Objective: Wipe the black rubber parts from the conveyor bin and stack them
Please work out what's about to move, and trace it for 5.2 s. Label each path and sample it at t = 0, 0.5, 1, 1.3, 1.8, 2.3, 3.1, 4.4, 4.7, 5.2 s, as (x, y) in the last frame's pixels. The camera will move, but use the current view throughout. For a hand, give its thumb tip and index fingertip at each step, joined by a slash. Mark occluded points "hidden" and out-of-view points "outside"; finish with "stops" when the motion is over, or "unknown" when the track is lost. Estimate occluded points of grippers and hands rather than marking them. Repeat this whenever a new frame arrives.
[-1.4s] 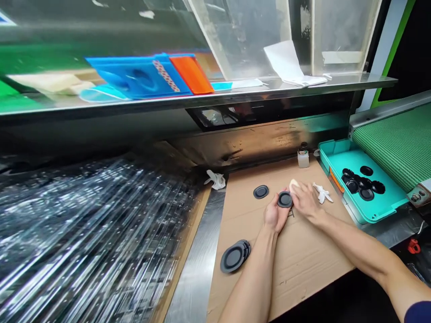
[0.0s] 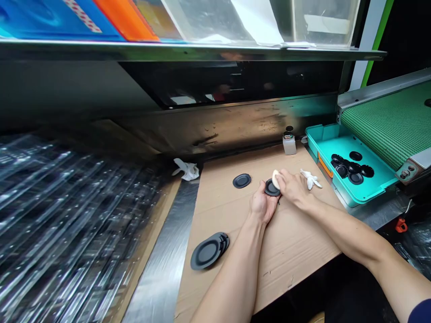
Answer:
black rubber disc: (271, 188) (252, 186) (271, 193) (274, 196) (277, 196) (278, 194) (259, 191) (264, 188) (265, 187) (269, 183)
cream half-round sponge: (276, 179) (282, 192) (282, 192) (282, 192) (282, 192) (282, 192) (282, 192) (269, 185) (283, 175) (281, 178)
small twisted white cloth: (310, 179) (310, 179) (273, 183) (276, 186) (274, 187) (276, 185) hidden (309, 185) stops
left hand: (262, 181)/(274, 175) (241, 179)/(253, 176) (262, 182)/(277, 183) (267, 181)/(277, 187) (269, 182)/(280, 195) (268, 183)/(283, 194) (253, 185)/(269, 181) (259, 181)/(272, 175) (256, 182)/(268, 177) (279, 186)/(257, 167)
right hand: (274, 181)/(276, 179) (287, 173)/(291, 175) (275, 185)/(274, 187) (278, 188)/(278, 190) (277, 187)/(277, 190) (279, 188)/(280, 191) (283, 185)/(285, 180) (268, 194)/(264, 188) (280, 183)/(278, 179) (280, 195)/(276, 191)

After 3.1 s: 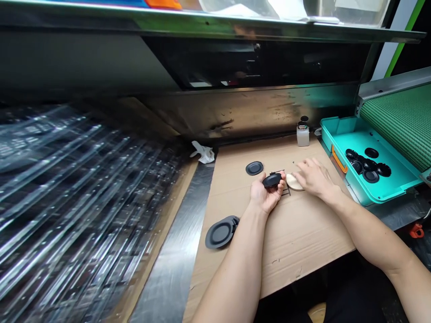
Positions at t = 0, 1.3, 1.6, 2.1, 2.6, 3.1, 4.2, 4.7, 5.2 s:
black rubber disc: (271, 180) (276, 177) (278, 177) (284, 173) (286, 174) (277, 188) hidden hidden hidden
stack of black rubber discs: (222, 232) (222, 232) (222, 232) (222, 232) (222, 232) (222, 232) hidden hidden (305, 298)
cream half-round sponge: (294, 182) (282, 175) (296, 167) (293, 169) (291, 172) (288, 175) (292, 177) stops
orange utility knife: (416, 231) (416, 231) (416, 231) (416, 231) (416, 231) (416, 231) (416, 231) (412, 227) outside
left hand: (266, 173)/(282, 171) (273, 170)/(285, 165) (269, 170)/(281, 167) (293, 176)/(272, 155) (295, 177)/(279, 159) (287, 188)/(278, 180) unknown
right hand: (296, 176)/(297, 172) (281, 183)/(277, 177) (293, 174)/(290, 170) (292, 186)/(288, 182) unknown

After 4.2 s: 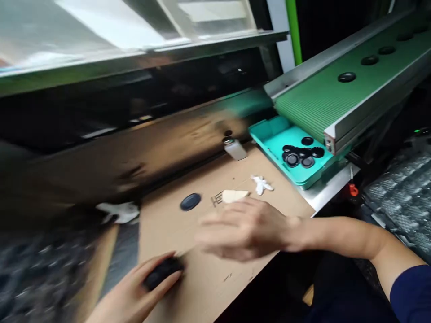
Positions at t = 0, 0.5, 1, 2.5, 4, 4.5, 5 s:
stack of black rubber discs: hidden hidden (287, 289) (287, 288) outside outside outside
orange utility knife: (353, 189) (354, 189) (339, 279) (313, 309) hidden hidden hidden
right hand: (231, 246)/(222, 235) (349, 191)/(350, 190) (340, 306)/(335, 283) (323, 315)/(326, 310) unknown

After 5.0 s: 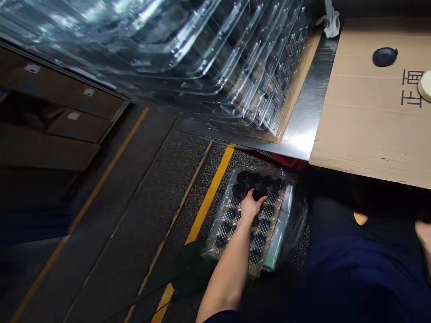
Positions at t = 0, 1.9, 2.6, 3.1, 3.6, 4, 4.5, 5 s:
black rubber disc: hidden hidden outside (418, 76) (421, 78) (417, 80) (421, 82) (418, 79)
cream half-round sponge: (426, 86) hidden hidden outside (421, 85) (423, 69) (425, 75) (420, 93)

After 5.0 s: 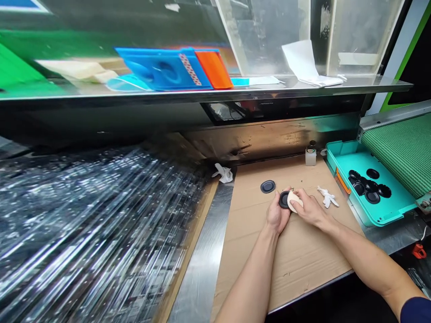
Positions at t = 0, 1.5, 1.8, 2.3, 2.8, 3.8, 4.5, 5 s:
black rubber disc: (285, 199) (289, 203) (287, 206) (291, 201) (279, 199) (290, 201) (289, 208) (295, 212)
cream half-round sponge: (294, 201) (294, 201) (285, 202) (284, 206) (306, 198) stops
small twisted white cloth: (328, 197) (328, 197) (328, 197) (328, 197) (317, 198) (290, 200) (301, 202) (300, 198)
left hand: (279, 190)/(290, 188) (282, 193)/(292, 192) (282, 194)/(293, 193) (282, 194)/(293, 192) (272, 195)/(281, 186) (286, 193)/(293, 192) (281, 190)/(299, 202) (290, 193)/(301, 213)
right hand: (292, 202)/(291, 194) (295, 197)/(295, 196) (290, 198)/(291, 195) (286, 203)/(290, 197) (319, 188)/(320, 186) (292, 198)/(291, 200) (294, 199)/(291, 197) (296, 202)/(297, 206)

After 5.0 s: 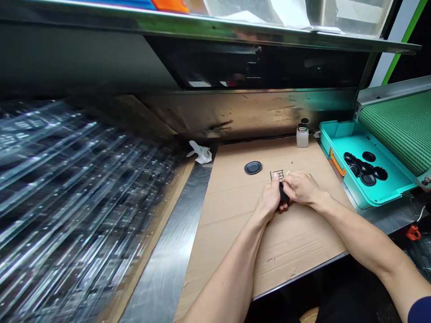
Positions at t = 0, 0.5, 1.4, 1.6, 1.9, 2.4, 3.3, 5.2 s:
black rubber disc: (283, 192) (284, 196) (265, 185) (262, 182) (265, 177) (268, 179) (276, 177) hidden
cream half-round sponge: (297, 180) (297, 180) (297, 180) (293, 179) (292, 168) (274, 175) (292, 174) hidden
small twisted white cloth: (288, 176) (284, 185) (305, 181) (311, 180) (318, 179) (318, 179) (318, 179) hidden
left hand: (277, 172)/(290, 195) (279, 173)/(289, 198) (257, 177)/(276, 177) (252, 170)/(275, 174) (252, 169)/(270, 165) (265, 174)/(277, 171) (290, 182)/(266, 159) (368, 176)/(367, 170)
right hand: (285, 183)/(286, 188) (286, 185)/(286, 189) (310, 170)/(308, 171) (293, 175)/(294, 166) (286, 176)/(287, 166) (275, 187)/(272, 183) (291, 181)/(289, 174) unknown

